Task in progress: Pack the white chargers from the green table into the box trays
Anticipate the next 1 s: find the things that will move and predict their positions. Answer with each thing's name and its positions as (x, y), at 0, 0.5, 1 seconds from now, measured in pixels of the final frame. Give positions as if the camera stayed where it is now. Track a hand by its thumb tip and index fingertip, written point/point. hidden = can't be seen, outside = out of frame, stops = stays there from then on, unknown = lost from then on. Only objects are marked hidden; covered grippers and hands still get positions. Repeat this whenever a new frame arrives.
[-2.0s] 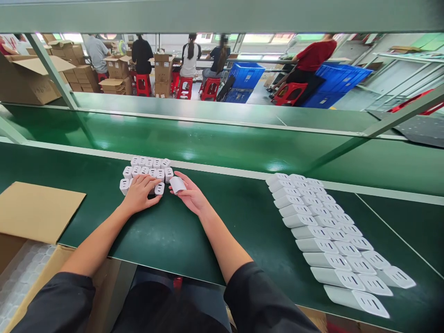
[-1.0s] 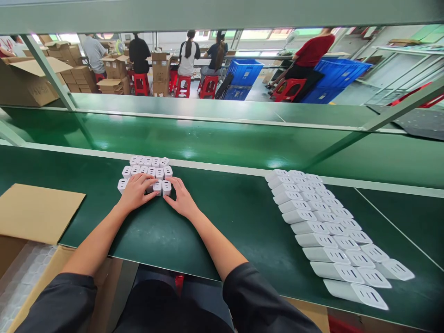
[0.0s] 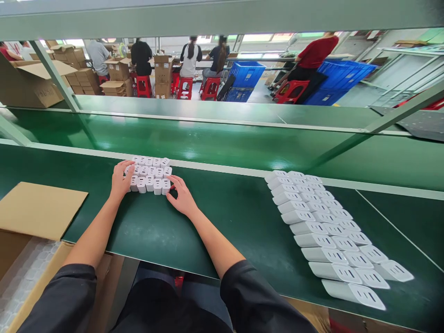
left hand: (133, 167)/(135, 163) (121, 160)/(126, 160) (123, 160)/(128, 161)

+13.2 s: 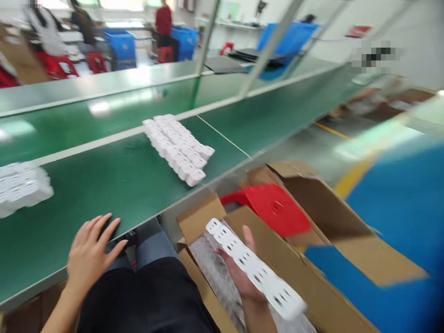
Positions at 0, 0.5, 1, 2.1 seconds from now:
row of white chargers: (253, 268) (68, 218) (23, 219) outside
left hand: (123, 240)/(120, 218) (41, 248)/(6, 219) (23, 231)/(20, 204) (13, 228)/(8, 207)
right hand: (259, 254)/(243, 226) (79, 203)/(57, 198) (21, 212)/(5, 215) (29, 212)/(24, 212)

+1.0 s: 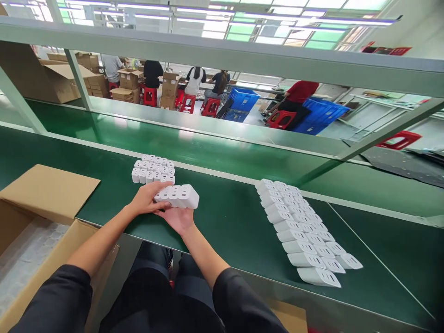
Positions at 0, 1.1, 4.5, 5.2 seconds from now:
row of white chargers: (173, 196) (152, 186) hidden (149, 186)
row of white chargers: hidden hidden outside (172, 209)
white charger: hidden hidden outside (188, 210)
left hand: (169, 203)/(172, 184) (159, 194)/(161, 180) (233, 251)/(247, 236) (167, 217)/(168, 199)
right hand: (184, 194)/(167, 187) (167, 190)/(163, 187) outside (184, 213)/(169, 200)

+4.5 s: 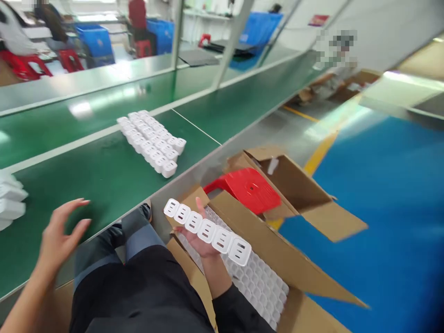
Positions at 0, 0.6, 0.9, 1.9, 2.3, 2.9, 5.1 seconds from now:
row of white chargers: (206, 231) (10, 242) outside outside outside outside hidden
white charger: (240, 251) (26, 227) (27, 226) (48, 220) (44, 222) (30, 224) hidden
left hand: (91, 220)/(87, 200) outside outside (17, 250)/(13, 236) (12, 249)/(12, 240) (2, 247)/outside unknown
right hand: (215, 218)/(195, 197) outside outside/(9, 230) (35, 227)/(29, 213) (27, 242)/(29, 215) (23, 237)/(9, 221) (228, 223)/(210, 207)

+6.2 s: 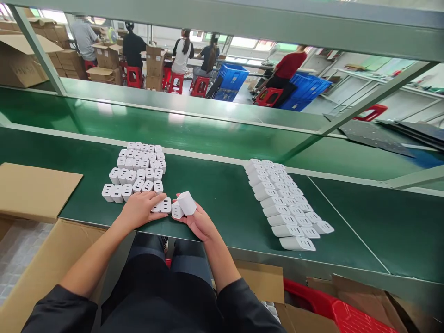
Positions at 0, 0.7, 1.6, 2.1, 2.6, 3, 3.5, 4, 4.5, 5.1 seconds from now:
row of white chargers: (161, 205) (145, 201) (146, 203) (146, 203) (146, 203) (151, 201) (152, 202) (148, 203) stops
white charger: (187, 203) (190, 207) (190, 202) (200, 173) (188, 193) (186, 204) (182, 205) (182, 207) (186, 212) (197, 209)
white charger: (177, 210) (177, 211) (170, 203) (170, 203) (170, 203) (171, 204) (171, 203) (172, 206) (177, 205) (180, 210)
left hand: (165, 213)/(164, 197) (175, 223)/(173, 200) (273, 329)/(279, 323) unknown
right hand: (184, 202)/(179, 195) (187, 207)/(181, 196) (188, 212)/(190, 192) (196, 179)/(196, 166) (191, 203)/(185, 186) (190, 207)/(182, 198) (187, 211)/(169, 192) (188, 212)/(168, 200) (185, 219)/(172, 204) (192, 211)/(189, 196)

